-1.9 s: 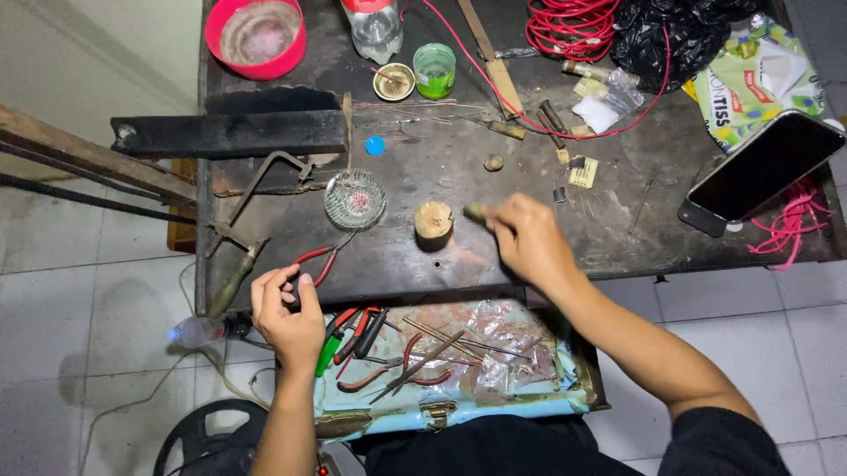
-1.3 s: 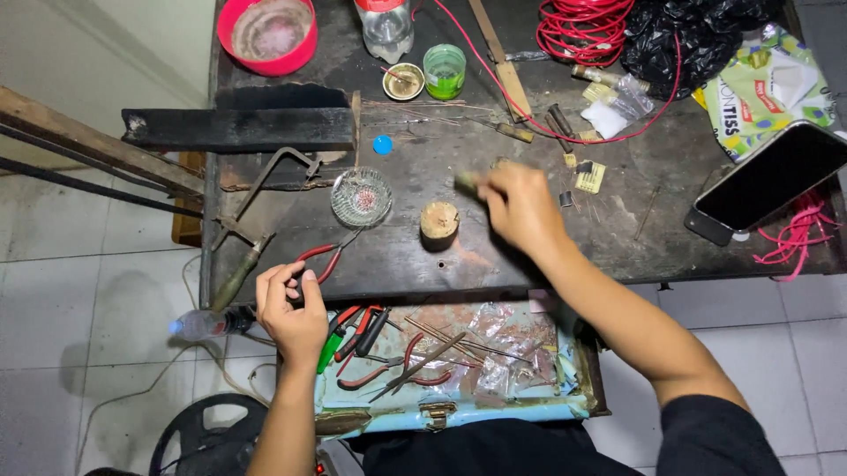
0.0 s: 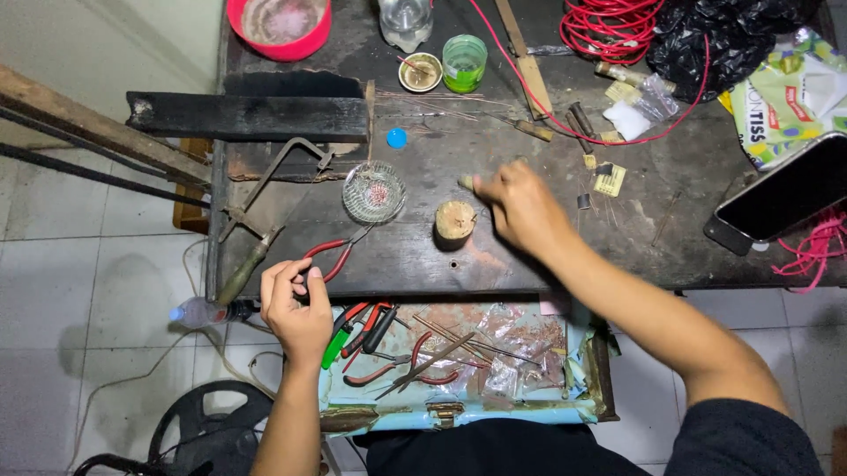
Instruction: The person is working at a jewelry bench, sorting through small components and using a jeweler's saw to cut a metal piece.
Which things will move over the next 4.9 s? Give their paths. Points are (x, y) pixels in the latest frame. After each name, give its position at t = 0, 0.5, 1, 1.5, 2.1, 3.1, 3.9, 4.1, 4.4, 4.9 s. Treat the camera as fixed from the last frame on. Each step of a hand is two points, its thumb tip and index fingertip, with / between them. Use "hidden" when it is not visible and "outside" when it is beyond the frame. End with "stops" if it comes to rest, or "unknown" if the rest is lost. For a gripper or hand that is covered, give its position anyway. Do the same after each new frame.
small olive-brown brush: (471, 182) (476, 206) (516, 233) (495, 244) (490, 206) (449, 263) (406, 215) (421, 240) (423, 254) (463, 224)
left hand: (312, 272)/(310, 263) (313, 273)/(311, 266) (310, 271)/(309, 262) (306, 271)/(305, 263) (305, 276)/(304, 271) (408, 293)/(410, 271) (403, 232)/(401, 224) (415, 254)/(413, 252) (419, 270)/(414, 273) (455, 244)/(449, 244)
right hand: (486, 195)/(482, 200) (484, 220)/(482, 217) (528, 238)/(519, 238) (508, 250)/(501, 247) (485, 225)/(485, 221) (475, 280)/(454, 274) (473, 300)/(464, 294) (480, 306)/(471, 303) (498, 297)/(499, 277) (511, 191)/(451, 169)

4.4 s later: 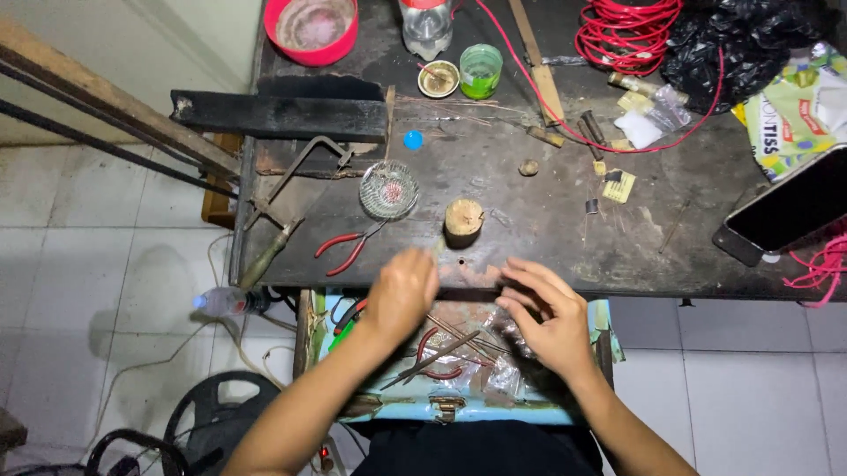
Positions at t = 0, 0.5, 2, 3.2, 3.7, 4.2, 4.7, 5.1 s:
small olive-brown brush: (435, 251) (473, 220) (529, 249) (450, 297) (422, 262) (544, 266) (399, 264) (550, 251)
left hand: (430, 267)/(426, 270) (465, 241)/(460, 241) (425, 298)/(419, 275) (436, 302)/(441, 290) (433, 292)/(429, 289) (524, 272)/(530, 260) (405, 288)/(408, 282) (533, 268)/(541, 258)
right hand: (504, 294)/(506, 275) (520, 192)/(465, 170) (544, 254)/(533, 254) (464, 304)/(456, 300) (557, 295)/(549, 284) (584, 293)/(577, 294) (603, 289)/(583, 293) (616, 292)/(626, 277)

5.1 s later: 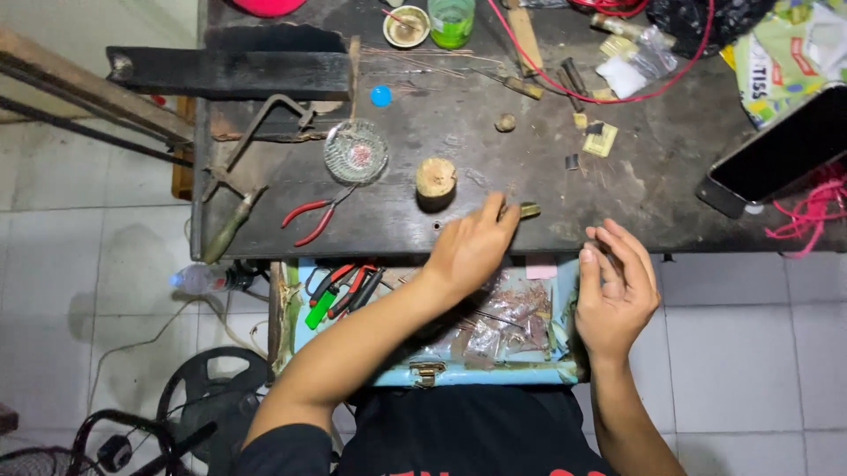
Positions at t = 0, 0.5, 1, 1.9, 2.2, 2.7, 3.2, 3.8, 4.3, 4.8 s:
small olive-brown brush: (525, 212) (509, 182) (556, 257) (465, 287) stops
round ribbed glass dish: (355, 152) (355, 152) (355, 152) (355, 152) (356, 154) (380, 224) (444, 253) (495, 207) stops
bunch of tiny copper rings: (360, 156) (360, 156) (360, 156) (360, 156) (359, 156) (380, 222) (443, 250) (489, 208) hidden hidden
left hand: (506, 229)/(514, 219) (499, 212)/(502, 196) (522, 256)/(544, 250) (448, 288)/(446, 262) (382, 180)/(323, 125) (395, 243)/(351, 177) (459, 278)/(430, 209) (505, 235)/(491, 168) (503, 227)/(497, 164) (499, 227)/(509, 161)
right hand: (589, 250)/(600, 234) (570, 243)/(572, 230) (587, 252)/(589, 241) (494, 284)/(495, 263) (552, 279)/(553, 277) (544, 280)/(545, 273) (553, 265)/(541, 266) (558, 174)/(501, 152) (558, 176)/(494, 158) (559, 175)/(499, 153)

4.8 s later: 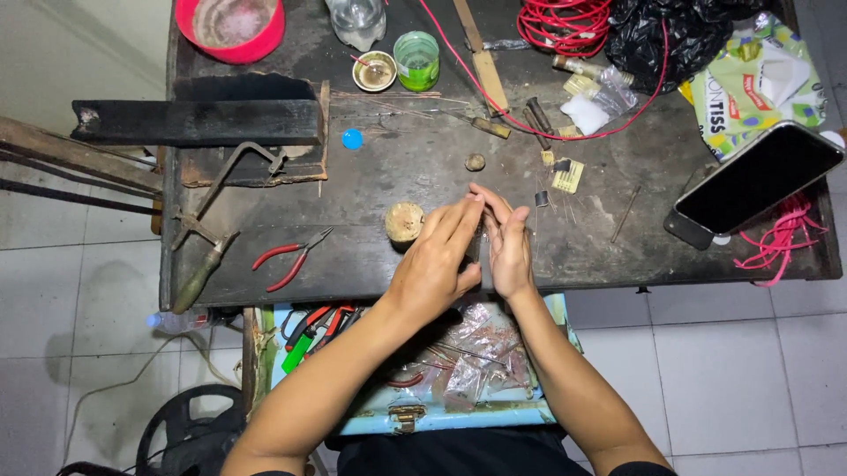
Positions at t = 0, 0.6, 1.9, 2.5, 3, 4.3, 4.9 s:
round ribbed glass dish: (475, 243) (477, 248) (401, 322) (410, 327) (399, 314) (428, 315) (428, 315)
left hand: (475, 263)/(481, 198) (464, 261)/(488, 201) (418, 359)/(373, 300) (424, 361)/(387, 302) (413, 340)/(371, 297) (327, 393)/(346, 342) (327, 304)/(330, 316)
right hand: (531, 210)/(473, 188) (529, 209)/(477, 186) (488, 226)/(468, 208) (482, 224)/(455, 213) (600, 216)/(627, 190) (455, 334)/(450, 330) (425, 339)/(426, 339)

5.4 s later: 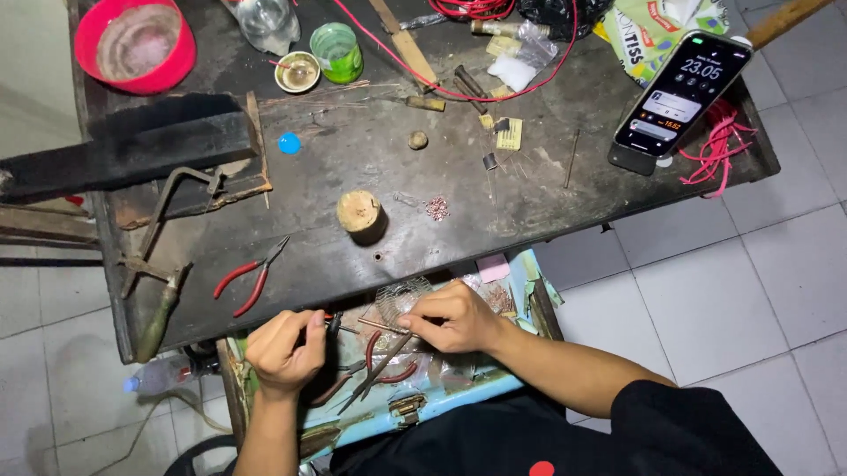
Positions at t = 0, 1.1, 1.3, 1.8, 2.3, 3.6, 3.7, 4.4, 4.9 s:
flat metal file: (377, 372) (377, 372) (377, 372) (377, 372) (377, 372) (377, 372) (377, 372) (388, 351) (405, 361)
small clear plastic bag: hidden hidden hidden (451, 361) (451, 361) (451, 361) (451, 361) (487, 290) (487, 276)
left hand: (316, 313)/(319, 322) (300, 295)/(310, 313) (296, 297)/(305, 315) (277, 298)/(290, 316) (260, 301)/(279, 313) (309, 312)/(311, 329) (346, 336)/(334, 345) (378, 376)/(369, 374) (361, 384)/(363, 385)
right hand: (399, 322)/(415, 328) (415, 286)/(423, 305) (416, 281)/(423, 302) (422, 268)/(427, 301) (433, 289)/(458, 323) (464, 334)/(454, 326) (476, 329)/(467, 321) (514, 289)/(507, 283) (516, 279)/(513, 273)

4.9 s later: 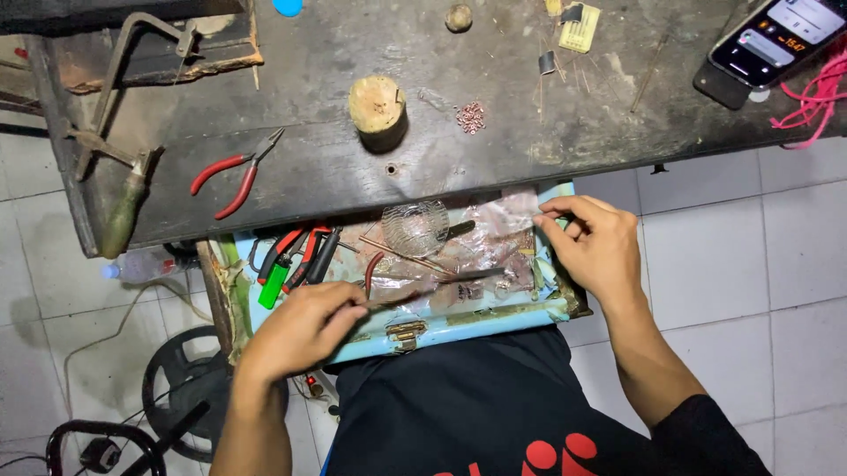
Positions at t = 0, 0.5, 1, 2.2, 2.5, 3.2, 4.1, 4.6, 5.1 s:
flat metal file: (410, 294) (337, 255) (360, 264) (325, 230) (330, 230) (354, 164) (368, 177) stops
small clear plastic bag: (516, 212) (511, 234) (507, 224) hidden hidden hidden hidden hidden hidden
left hand: (360, 312)/(362, 313) (335, 284)/(339, 283) (344, 290)/(346, 292) (321, 259)/(335, 262) (323, 260)/(338, 256) (351, 223)/(358, 187) (355, 220)/(361, 189) stops
right hand: (547, 218)/(548, 211) (538, 250)/(541, 233) (537, 245)/(534, 226) (432, 102)/(426, 97) (429, 100)/(423, 95) (392, 143)/(375, 136) (385, 139)/(378, 136) (381, 136)/(374, 134) (378, 135)/(385, 133)

